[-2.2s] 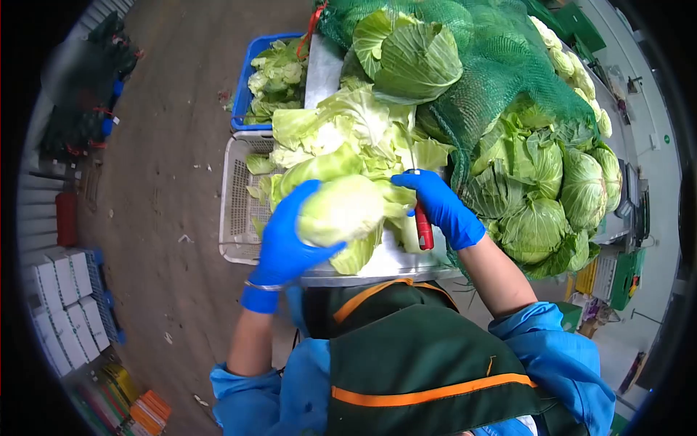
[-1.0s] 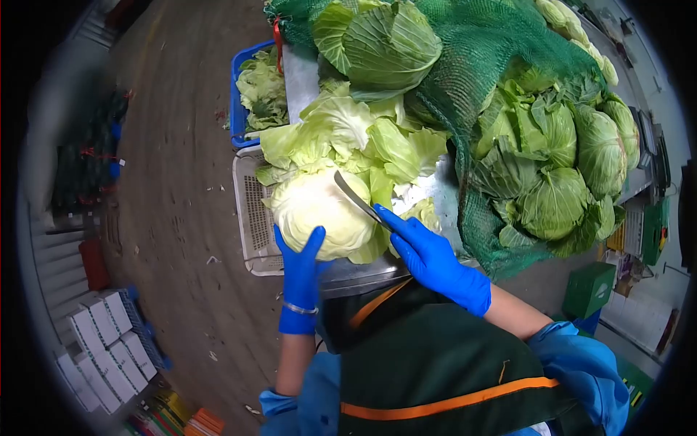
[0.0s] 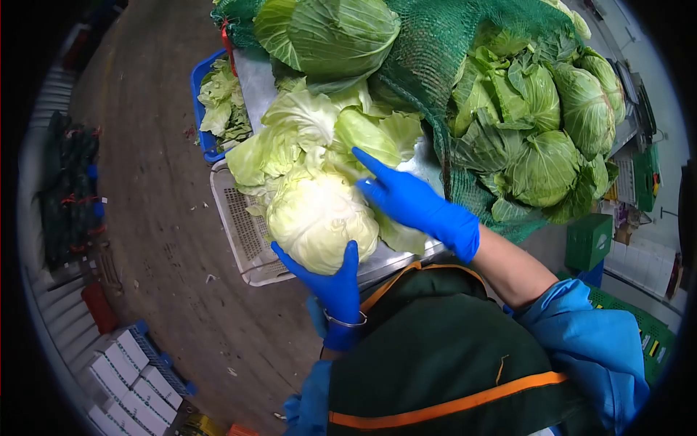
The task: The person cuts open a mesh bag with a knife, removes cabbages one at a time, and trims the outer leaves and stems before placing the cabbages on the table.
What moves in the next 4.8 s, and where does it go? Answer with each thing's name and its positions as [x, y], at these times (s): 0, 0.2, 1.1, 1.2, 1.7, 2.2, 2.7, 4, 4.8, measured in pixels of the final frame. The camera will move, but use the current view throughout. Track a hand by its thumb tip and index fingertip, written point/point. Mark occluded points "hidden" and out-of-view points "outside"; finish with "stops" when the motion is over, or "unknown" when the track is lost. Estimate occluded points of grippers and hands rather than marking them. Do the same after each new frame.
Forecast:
red-handled knife: [371, 159] [376, 143] [360, 185] [313, 211] [375, 162] [361, 161] [373, 246] [403, 218] [376, 209]
pale peeled cabbage: [322, 221] [305, 241] [234, 227] [225, 236] [247, 228] [212, 236] [268, 300] [319, 254] [331, 260]
left hand: [352, 244]/[275, 241] [307, 285]/[268, 259] [217, 305]/[222, 251] [219, 312]/[215, 252] [232, 302]/[229, 249] [227, 285]/[217, 239] [206, 292]/[223, 244] [311, 266]/[271, 249] [331, 281]/[273, 260]
right hand: [362, 186]/[353, 157] [358, 159]/[365, 150] [303, 214]/[318, 147] [274, 247]/[292, 163] [350, 195]/[343, 189] [316, 221]/[287, 159] [343, 311]/[288, 231] [394, 235]/[389, 202] [364, 209]/[364, 183]

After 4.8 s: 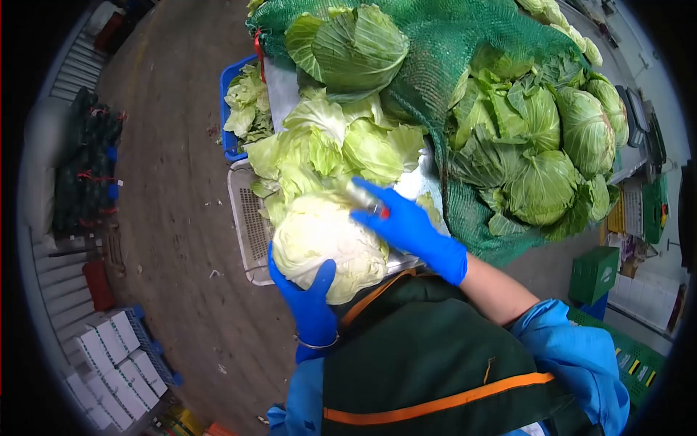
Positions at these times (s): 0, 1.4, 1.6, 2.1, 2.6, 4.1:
red-handled knife: [376, 207] [375, 162] [396, 149] [558, 75] [647, 137] [429, 168]
pale peeled cabbage: [329, 246] [288, 264] [302, 255] [336, 181] [653, 100] [652, 130]
large cabbage with brown stem: [586, 132] [586, 132] [586, 132] [586, 132] [586, 132] [313, 230]
left hand: [326, 264]/[278, 241] [253, 268]/[258, 224] [265, 310]/[268, 250] [310, 239]/[303, 190] [601, 95]/[571, 75] [342, 255]/[259, 219]
right hand: [364, 205]/[367, 184] [330, 224]/[299, 165] [351, 181]/[338, 158] [533, 92]/[507, 53] [655, 129]/[646, 115] [425, 185]/[413, 161]

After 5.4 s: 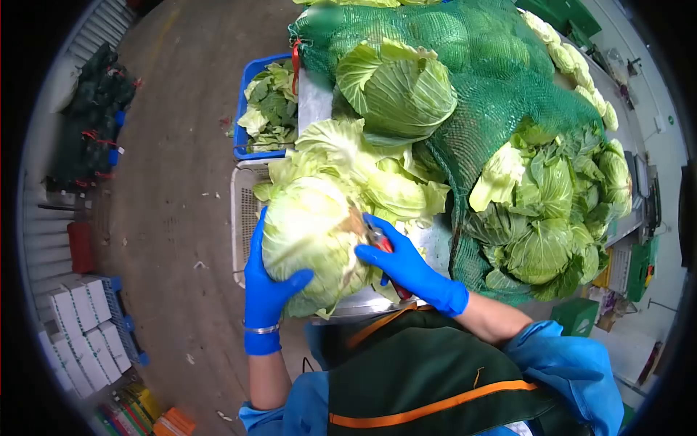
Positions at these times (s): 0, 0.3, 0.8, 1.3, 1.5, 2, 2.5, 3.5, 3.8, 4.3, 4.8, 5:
red-handled knife: [376, 235] [430, 221] [420, 237] [395, 259] [403, 230] [444, 223] [385, 196] [407, 190] [390, 176] [414, 272] [346, 219] [338, 208]
large cabbage with brown stem: [315, 240] [340, 228] [339, 225] [341, 214] [337, 217] [341, 245] [321, 232] [357, 212] [348, 217] [332, 231] [324, 219] [324, 216]
cabbage stem end piece: hidden hidden hidden [280, 157] [288, 136] hidden hidden hidden hidden hidden hidden hidden
left hand: [298, 266]/[263, 220] [293, 263]/[257, 213] [313, 250]/[300, 187] [258, 163]/[250, 156] [234, 187]/[216, 175] [270, 219]/[273, 219] [296, 241]/[269, 215] [353, 237]/[314, 196] [333, 243]/[300, 204] [340, 262]/[283, 243] [346, 248]/[272, 215] [346, 244]/[273, 214]
right hand: [362, 247]/[367, 220] [405, 238]/[409, 206] [389, 257]/[398, 238] [377, 270]/[401, 233] [381, 241]/[395, 205] [443, 238]/[445, 216] [371, 210]/[380, 183] [415, 207]/[410, 180] [377, 183]/[395, 154] [404, 268]/[408, 268] [380, 240]/[350, 214] [368, 227]/[333, 211]

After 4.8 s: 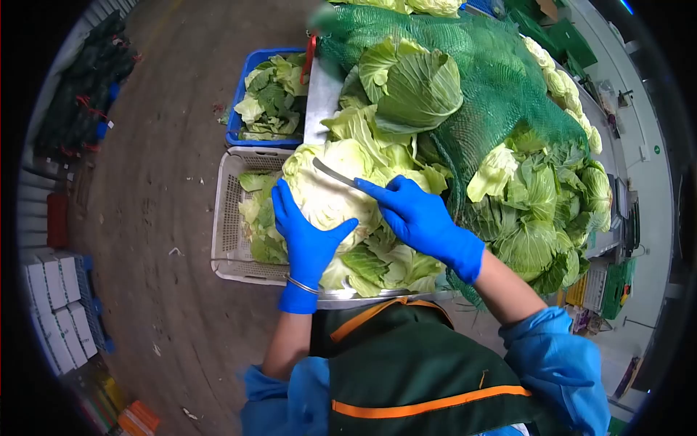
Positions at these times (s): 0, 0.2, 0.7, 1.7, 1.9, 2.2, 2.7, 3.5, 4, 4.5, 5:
red-handled knife: [362, 186] [349, 180] [331, 138] [429, 170] [440, 162] [457, 147] [426, 238] [364, 183] [372, 184] [399, 146] [348, 168]
large cabbage with brown stem: [330, 194] [330, 191] [329, 193] [317, 181] [318, 189] [331, 233] [333, 211] [336, 201] [335, 203] [320, 218] [323, 209]
left hand: [351, 223]/[282, 180] [351, 218]/[282, 180] [350, 229]/[286, 186] [324, 243]/[254, 176] [290, 238]/[258, 191] [257, 217]/[270, 172] [341, 253]/[279, 205] [359, 220]/[291, 179] [356, 219]/[290, 180] [299, 254]/[260, 215] [317, 253]/[288, 216]
right hand: [391, 211]/[367, 181] [376, 201]/[346, 181] [327, 152]/[337, 129] [390, 184]/[395, 132] [410, 182]/[408, 135] [425, 139]/[422, 108] [408, 242]/[414, 217] [381, 200]/[364, 179] [391, 196]/[377, 171] [381, 157]/[387, 154] [343, 180]/[342, 159]

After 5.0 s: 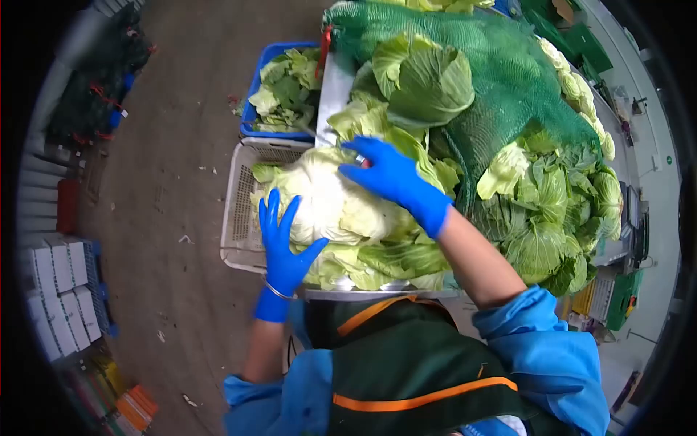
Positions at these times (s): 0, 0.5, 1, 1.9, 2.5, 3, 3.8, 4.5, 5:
red-handled knife: [357, 159] [368, 179] [377, 197] [415, 210] [403, 212] [372, 151] [471, 161] [466, 79] [450, 240]
large cabbage with brown stem: [332, 199] [342, 226] [345, 225] [343, 229] [335, 220] [252, 184] [358, 49] [355, 92] [366, 207]
left hand: [324, 242]/[296, 204] [356, 263]/[294, 211] [363, 259]/[303, 212] [371, 283]/[330, 228] [361, 261]/[327, 206] [221, 227]/[229, 206] [324, 66]/[321, 62] [302, 122]/[277, 46] [360, 249]/[325, 207]
right hand: [351, 170]/[352, 150] [409, 230]/[408, 196] [386, 226]/[367, 198] [396, 221]/[404, 188] [389, 232]/[391, 200] [352, 162]/[354, 130] [445, 155]/[435, 155] [454, 55]/[422, 68] [435, 246]/[435, 227]

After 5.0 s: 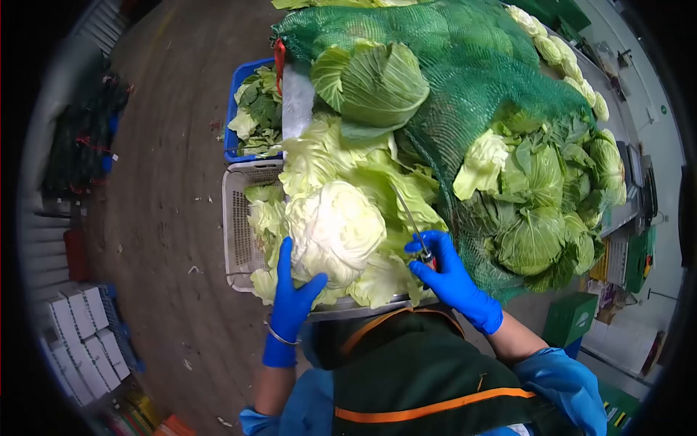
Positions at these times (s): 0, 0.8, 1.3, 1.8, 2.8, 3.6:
red-handled knife: [426, 253] [361, 205] [406, 144] [438, 169] [647, 208] [620, 270]
large cabbage with brown stem: [334, 231] [339, 210] [346, 259] [297, 253] [570, 235] [536, 233]
left hand: [334, 275]/[295, 237] [361, 244]/[303, 202] [350, 303]/[303, 246] [326, 337]/[204, 275] [462, 321]/[425, 216] [538, 322]/[452, 274]
right hand: [409, 263]/[410, 240] [389, 225]/[363, 202] [386, 157]/[396, 147] [408, 176]/[398, 152] [637, 240]/[654, 179] [599, 304]/[625, 261]

